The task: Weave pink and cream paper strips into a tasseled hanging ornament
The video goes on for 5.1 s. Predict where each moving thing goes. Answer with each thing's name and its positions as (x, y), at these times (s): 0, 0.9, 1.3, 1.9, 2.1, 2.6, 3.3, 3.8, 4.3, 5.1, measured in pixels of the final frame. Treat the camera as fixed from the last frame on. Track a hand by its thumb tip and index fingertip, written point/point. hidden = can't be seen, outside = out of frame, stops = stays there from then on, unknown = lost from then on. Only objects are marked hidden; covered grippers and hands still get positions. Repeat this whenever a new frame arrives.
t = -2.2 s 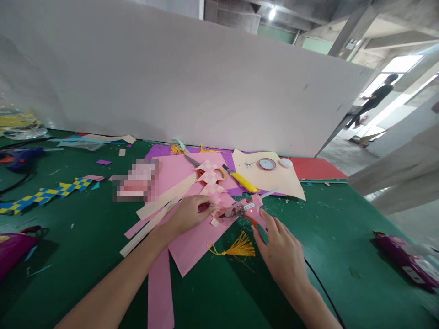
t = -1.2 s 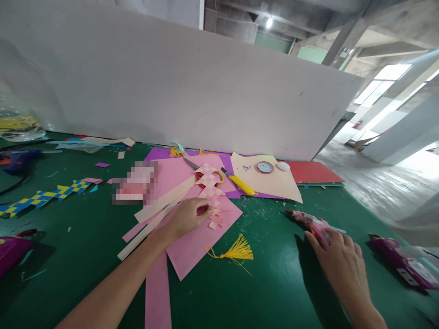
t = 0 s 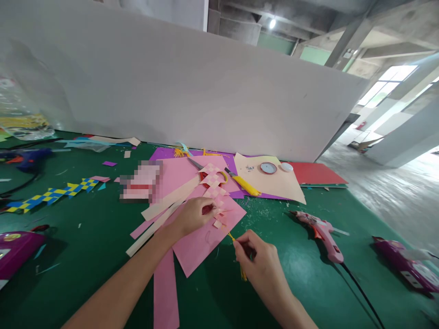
yellow tassel: (241, 265) (234, 258) (233, 260) (233, 262) (233, 262) (232, 261) (231, 261) (233, 255) stops
left hand: (218, 209)/(219, 212) (217, 210)/(218, 212) (217, 211)/(218, 213) (219, 213)/(217, 214) (220, 211)/(218, 215) (222, 219)/(222, 222) (223, 219)/(223, 221) (219, 221)/(221, 223) (219, 223)/(222, 221) (221, 221)/(227, 222)
right hand: (236, 241)/(238, 251) (229, 231)/(230, 238) (229, 232)/(229, 239) (229, 233)/(230, 239) (229, 232)/(231, 240) (227, 230)/(230, 239) (226, 232)/(231, 241) (234, 231)/(225, 225) (237, 232)/(226, 227) (245, 228)/(233, 221)

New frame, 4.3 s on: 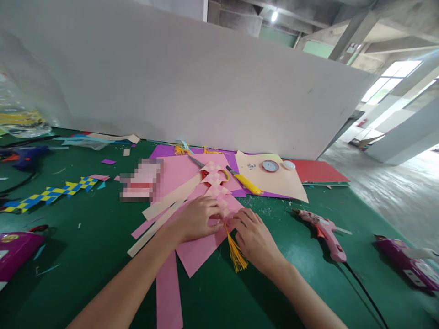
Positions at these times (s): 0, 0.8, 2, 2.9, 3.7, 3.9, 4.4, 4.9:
yellow tassel: (236, 256) (236, 256) (233, 256) (234, 259) (232, 258) (232, 258) (224, 260) (227, 258)
right hand: (240, 231)/(229, 226) (248, 228)/(236, 221) (236, 240)/(225, 242) (231, 235)/(231, 241) (234, 239)/(225, 239) (231, 245)/(226, 247) (230, 251)/(227, 255) (237, 236)/(236, 247)

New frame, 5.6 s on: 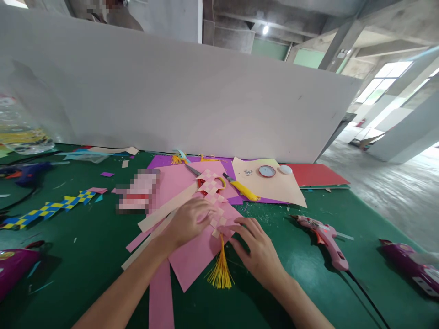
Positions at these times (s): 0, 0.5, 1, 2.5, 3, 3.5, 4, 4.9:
yellow tassel: (222, 270) (222, 271) (223, 266) (218, 272) (218, 268) (254, 279) (239, 308) (239, 308)
pink and cream woven paper ornament: (213, 201) (215, 203) (218, 206) (213, 211) (219, 221) (263, 220) (229, 222) (229, 224)
left hand: (213, 214)/(218, 212) (207, 207)/(210, 197) (211, 207)/(210, 208) (199, 194)/(191, 195) (211, 204)/(199, 206) (192, 187)/(204, 195) (206, 196)/(208, 204) (222, 225)/(227, 210)

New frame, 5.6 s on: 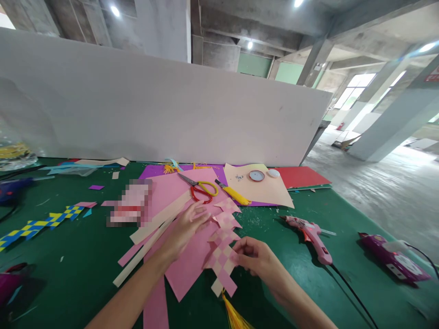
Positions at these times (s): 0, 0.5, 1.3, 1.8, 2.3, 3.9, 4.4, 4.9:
pink and cream woven paper ornament: (224, 245) (228, 254) (224, 256) stops
small bunch of silvery beads: hidden hidden hidden (238, 178) (239, 177) (197, 239) (196, 244) (205, 248)
left hand: (209, 211)/(207, 201) (223, 242)/(229, 224) (223, 247)/(226, 223) (219, 235)/(220, 225) (218, 234)/(219, 225) (203, 217)/(207, 218) (204, 212)/(221, 219) (208, 217)/(229, 222)
right hand: (233, 256)/(234, 255) (243, 238)/(239, 230) (246, 173)/(246, 168) (237, 172)/(237, 172) (239, 177)/(238, 173) (204, 233)/(198, 244) (207, 242)/(195, 246) (210, 246)/(209, 253)

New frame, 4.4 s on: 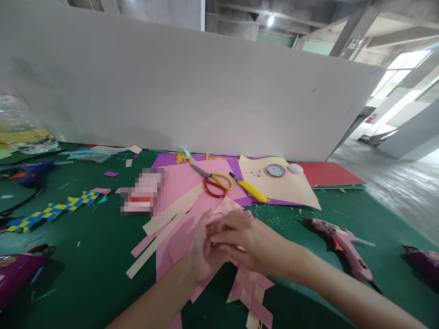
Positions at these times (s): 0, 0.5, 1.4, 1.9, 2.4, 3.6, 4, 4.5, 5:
small bunch of silvery beads: (213, 245) (222, 249) hidden hidden hidden (218, 243) (219, 242) (220, 243) (222, 244)
left hand: (221, 208)/(241, 218) (224, 214)/(250, 222) (240, 222)/(243, 226) (238, 222)/(244, 225) (240, 225)/(244, 226) (231, 219)/(233, 223) (231, 216)/(235, 221) (239, 221)/(245, 225) (229, 210)/(243, 215)
right hand: (225, 244)/(212, 246) (228, 247)/(226, 254) (248, 231)/(246, 237) (249, 224)/(244, 228) (248, 226)/(244, 230) (270, 216)/(266, 219) (264, 212)/(266, 214) (267, 207)/(263, 205) (251, 227)/(242, 224)

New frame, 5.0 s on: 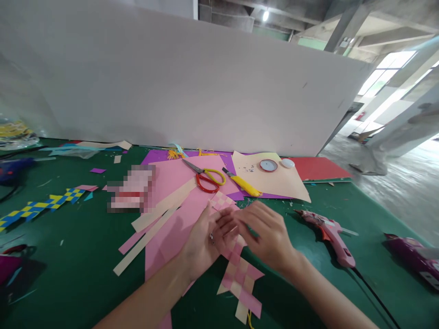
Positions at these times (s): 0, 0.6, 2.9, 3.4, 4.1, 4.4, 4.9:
small bunch of silvery beads: (211, 238) (211, 241) (213, 242) (220, 265) (217, 251) (216, 247) (213, 248)
left hand: (218, 204)/(233, 209) (219, 208)/(234, 203) (224, 216)/(225, 215) (244, 230)/(266, 260) (227, 215)/(244, 222) (221, 210)/(244, 222) (215, 209)/(234, 219)
right hand: (240, 220)/(231, 218) (221, 240)/(211, 243) (228, 228)/(218, 227) (236, 196)/(231, 196) (209, 199)/(208, 203) (228, 200)/(227, 203) (241, 227)/(236, 232)

